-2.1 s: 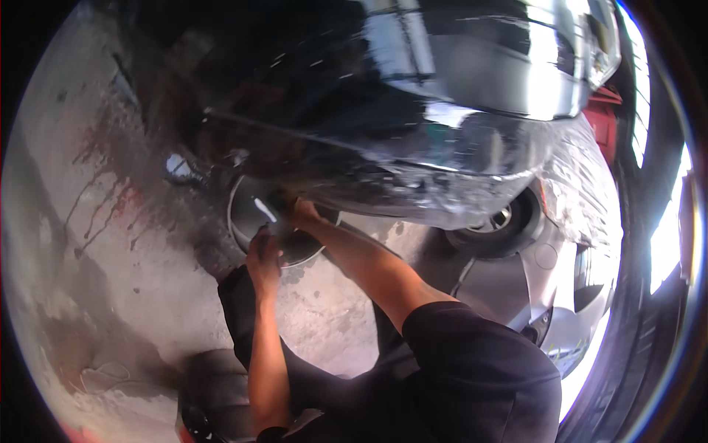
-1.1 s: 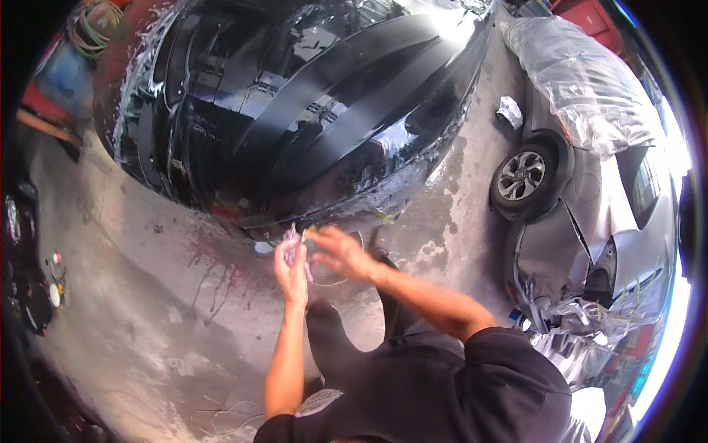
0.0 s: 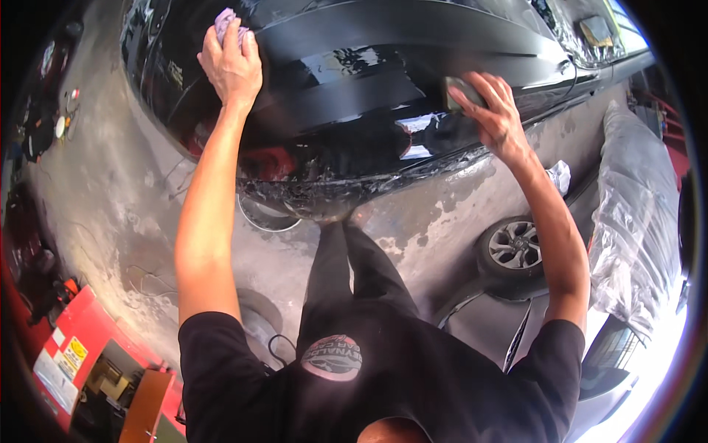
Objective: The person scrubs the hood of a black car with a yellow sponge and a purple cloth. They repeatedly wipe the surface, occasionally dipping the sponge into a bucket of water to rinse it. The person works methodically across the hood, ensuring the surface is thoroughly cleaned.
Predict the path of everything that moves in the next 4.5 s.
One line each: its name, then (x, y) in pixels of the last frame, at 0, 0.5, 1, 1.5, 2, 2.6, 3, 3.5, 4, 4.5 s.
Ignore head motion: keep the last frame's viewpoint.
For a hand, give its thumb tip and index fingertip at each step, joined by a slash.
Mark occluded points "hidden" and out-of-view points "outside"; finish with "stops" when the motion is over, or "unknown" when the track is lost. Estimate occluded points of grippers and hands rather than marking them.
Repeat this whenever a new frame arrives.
purple cloth: (228, 25) (252, 69) (257, 127) (285, 137) (285, 144) (285, 144) (287, 149) (288, 154) (291, 148) (291, 147)
pale green sponge block: (461, 94) (404, 70) (402, 77) (348, 94) (354, 96) (491, 79) (387, 94) (402, 90) (411, 86) (424, 86)
yellow-backed sandpaper sheet: (455, 93) (397, 70) (397, 79) (344, 98) (349, 100) (486, 83) (384, 99) (399, 96) (407, 92) (418, 92)
left hand: (251, 34)/(239, 20) (276, 84)/(262, 65) (283, 123)/(257, 118) (316, 133)/(287, 128) (316, 138)/(287, 135) (315, 137)/(288, 135) (318, 143)/(291, 140) (314, 148)/(279, 156) (319, 145)/(282, 152) (319, 143)/(279, 153)
right hand: (471, 109)/(447, 87) (430, 94)/(394, 68) (429, 81)/(391, 79) (386, 86)/(345, 96) (381, 84)/(342, 100) (487, 83)/(461, 85) (409, 87)/(376, 102) (422, 88)/(389, 99) (430, 88)/(399, 95) (442, 87)/(410, 95)

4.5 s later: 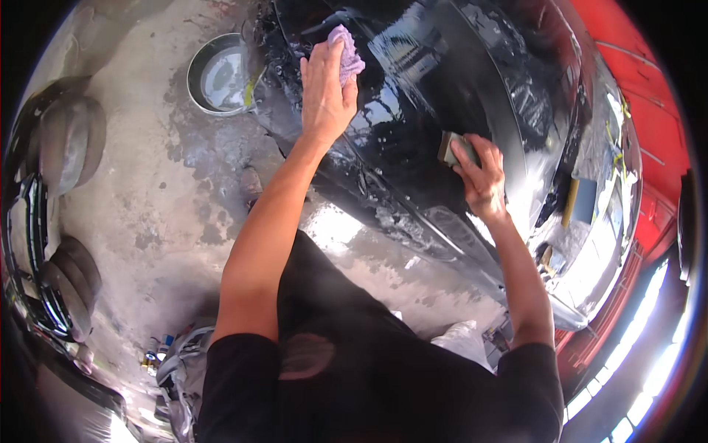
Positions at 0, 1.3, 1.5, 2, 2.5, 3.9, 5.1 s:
purple cloth: (345, 52) (327, 50) (340, 49) (342, 49) (345, 48) (346, 49) (336, 57)
pale green sponge block: (457, 151) (447, 143) (464, 171) (429, 112) (442, 118) (395, 56) (415, 86)
yellow-backed sandpaper sheet: (449, 148) (443, 141) (459, 168) (425, 111) (437, 117) (389, 56) (409, 87)
left hand: (351, 79)/(340, 40) (338, 73)/(331, 43) (346, 72)/(344, 41) (349, 68)/(348, 37) (351, 69)/(349, 40) (351, 75)/(345, 38) (345, 79)/(327, 41)
right hand: (458, 167)/(449, 141) (463, 164)/(447, 137) (471, 188)/(460, 163) (439, 129)/(420, 102) (449, 128)/(434, 101) (403, 69)/(382, 41) (425, 104)/(405, 76)

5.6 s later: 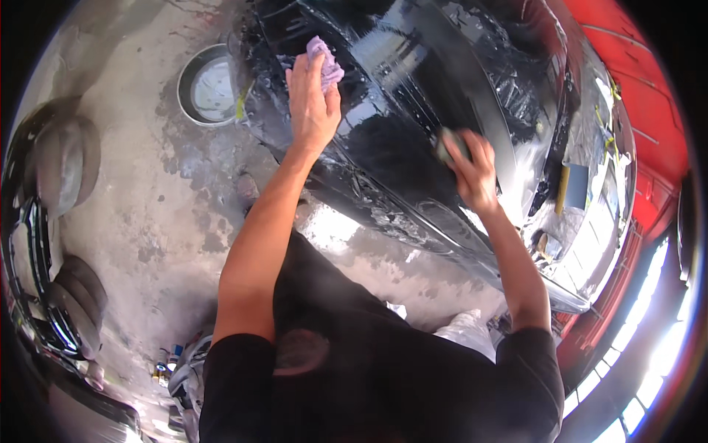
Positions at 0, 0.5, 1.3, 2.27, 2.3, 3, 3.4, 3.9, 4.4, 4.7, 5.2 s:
purple cloth: (323, 62) (322, 61) hidden (228, 98) (212, 90) (136, 49) (96, 74) (68, 114) (144, 27) (152, 38) (145, 55)
pale green sponge block: (450, 147) (473, 182) (439, 151) (511, 224) (511, 217) (317, 13) (464, 193) (513, 252) (458, 172) (396, 89) (320, 42)
yellow-backed sandpaper sheet: (444, 147) (466, 182) (429, 151) (278, 75) (258, 64) (168, 23) (114, 50) (81, 94) (167, 14) (174, 26) (168, 43)
left hand: (332, 86)/(321, 53) (332, 83)/(325, 52) (450, 171)/(434, 137) (259, 58)/(269, 60) (237, 46)/(247, 49) (150, 12)/(157, 17) (102, 45)/(107, 49) (79, 85)/(80, 89) (161, 3)/(161, 12) (167, 15)/(169, 23) (160, 31)/(163, 38)
right hand: (450, 161)/(443, 138) (470, 195)/(468, 175) (429, 187)/(447, 151) (502, 215)/(510, 225) (500, 210)/(509, 221) (307, 27)/(331, 17) (452, 190)/(461, 194) (504, 247)/(513, 257) (441, 165)/(465, 174) (383, 87)/(411, 87) (312, 51)/(337, 36)

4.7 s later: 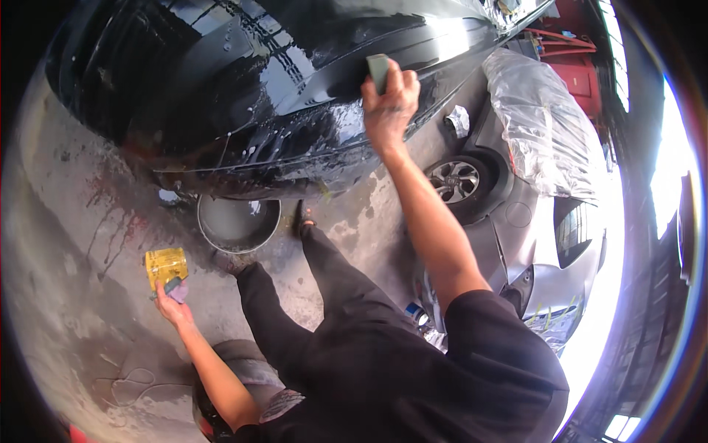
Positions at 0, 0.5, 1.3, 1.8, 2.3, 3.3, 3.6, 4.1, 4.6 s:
purple cloth: (178, 292) (199, 297) (202, 347) (193, 303) (214, 276) (381, 184) (401, 118) (424, 38) (460, 11)
pale green sponge block: (378, 71) (310, 120) (507, 36) (469, 48) (343, 128) (409, 139) (453, 121) (471, 62) (469, 50)
yellow-backed sandpaper sheet: (167, 268) (188, 273) (193, 331) (185, 283) (209, 239) (395, 129) (440, 107) (469, 57) (471, 50)
left hand: (155, 279)/(160, 275) (176, 285)/(180, 279) (182, 334)/(186, 334) (173, 285)/(177, 289) (195, 250)/(195, 244) (399, 158)/(371, 128) (441, 120)/(418, 98) (439, 39)/(429, 34) (463, 21)/(464, 12)
right hand: (368, 79)/(384, 59) (316, 130)/(313, 104) (500, 37)/(506, 38) (464, 51)/(473, 48) (341, 150)/(356, 111) (412, 167)/(406, 133) (453, 143)/(446, 100) (457, 59)/(473, 55) (454, 51)/(472, 45)

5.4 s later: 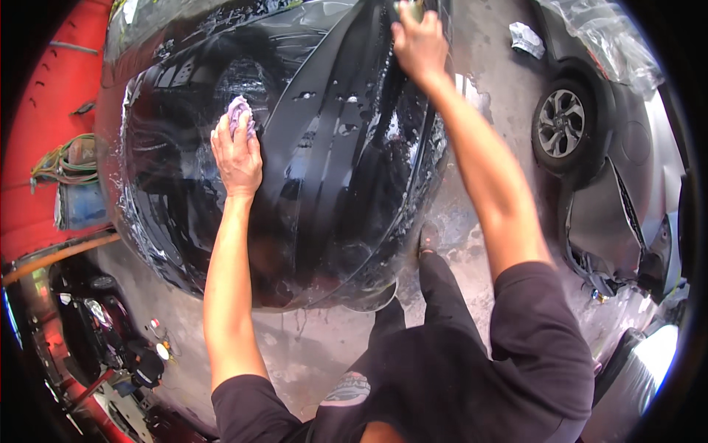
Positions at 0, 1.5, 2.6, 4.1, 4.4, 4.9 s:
purple cloth: (240, 115) (233, 126) (237, 118) (234, 121) (241, 138) (238, 153)
pale green sponge block: (408, 11) (374, 106) outside (374, 125) (408, 31) (407, 9)
yellow-backed sandpaper sheet: (407, 9) (369, 101) outside (371, 121) (402, 31) (406, 6)
left hand: (251, 136)/(246, 112) (243, 148)/(237, 123) (247, 141)/(242, 117) (245, 137)/(241, 114) (255, 157)/(247, 135) (254, 172)/(246, 150)
right hand: (396, 32)/(401, 15) (371, 129)/(362, 100) (409, 7)/outside (373, 152)/(365, 127) (403, 51)/(399, 26) (406, 30)/(402, 5)

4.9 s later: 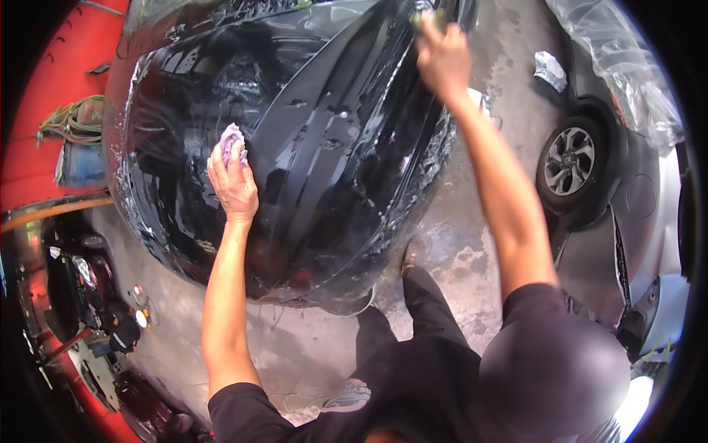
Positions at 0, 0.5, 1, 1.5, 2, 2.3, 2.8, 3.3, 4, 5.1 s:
purple cloth: (232, 144) (273, 155) hidden hidden hidden hidden hidden hidden hidden hidden
pale green sponge block: (427, 22) (416, 156) (381, 186) (452, 10) (426, 21) (365, 119) (317, 227) (466, 10) (313, 232) (398, 41)
yellow-backed sandpaper sheet: (426, 19) (405, 156) (370, 179) (375, 208) (378, 322) (353, 318) (352, 328) (361, 345) (339, 327) (355, 335)
left hand: (245, 165)/(240, 142) (291, 169)/(289, 150) (379, 192)/(371, 175) (365, 216)/(369, 211) (368, 321)/(376, 322) (346, 319)/(351, 310) (344, 328)/(350, 328) (354, 344)/(357, 341) (331, 328)/(335, 324) (345, 335)/(349, 331)
right hand: (422, 43)/(422, 17) (399, 168)/(411, 134) (385, 220)/(380, 163) (445, 16)/(455, 2) (425, 30)/(433, 19) (372, 129)/(370, 111) (328, 236)/(318, 218) (458, 18)/(467, 9) (327, 237)/(314, 221) (401, 54)/(398, 32)

